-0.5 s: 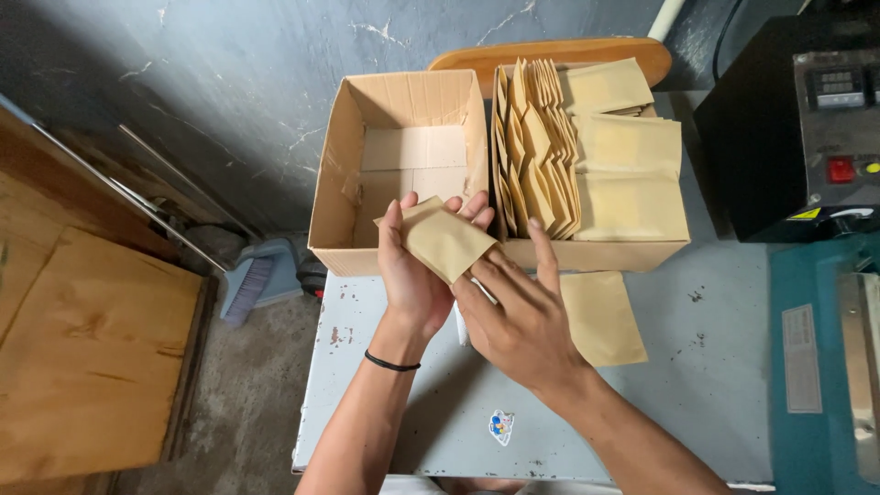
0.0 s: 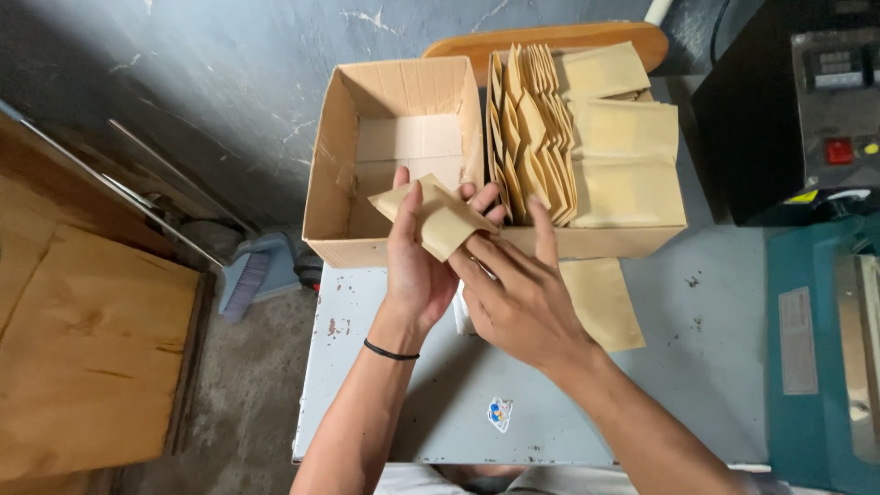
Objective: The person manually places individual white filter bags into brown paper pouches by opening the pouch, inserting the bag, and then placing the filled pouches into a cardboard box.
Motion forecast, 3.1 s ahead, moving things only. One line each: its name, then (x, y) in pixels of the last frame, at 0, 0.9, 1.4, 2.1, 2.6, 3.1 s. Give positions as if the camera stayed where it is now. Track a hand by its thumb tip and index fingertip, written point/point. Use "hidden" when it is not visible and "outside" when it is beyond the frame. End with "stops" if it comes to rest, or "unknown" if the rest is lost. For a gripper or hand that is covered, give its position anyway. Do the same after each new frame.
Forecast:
brown paper pouch: (435, 216) (420, 209) (401, 204) (389, 196) (377, 194) (402, 197)
white filter bag: hidden (481, 290) (477, 294) (484, 268) (478, 239) (486, 253)
left hand: (418, 183)/(408, 167) (396, 179)/(389, 159) (372, 171)/(368, 153) (352, 169)/(348, 150) (346, 173)/(332, 149) (372, 172)/(413, 134)
right hand: (467, 257)/(446, 248) (462, 313)/(507, 276) (472, 302)/(497, 279) (476, 250)/(460, 245) (477, 232)/(462, 207) (483, 235)/(466, 239)

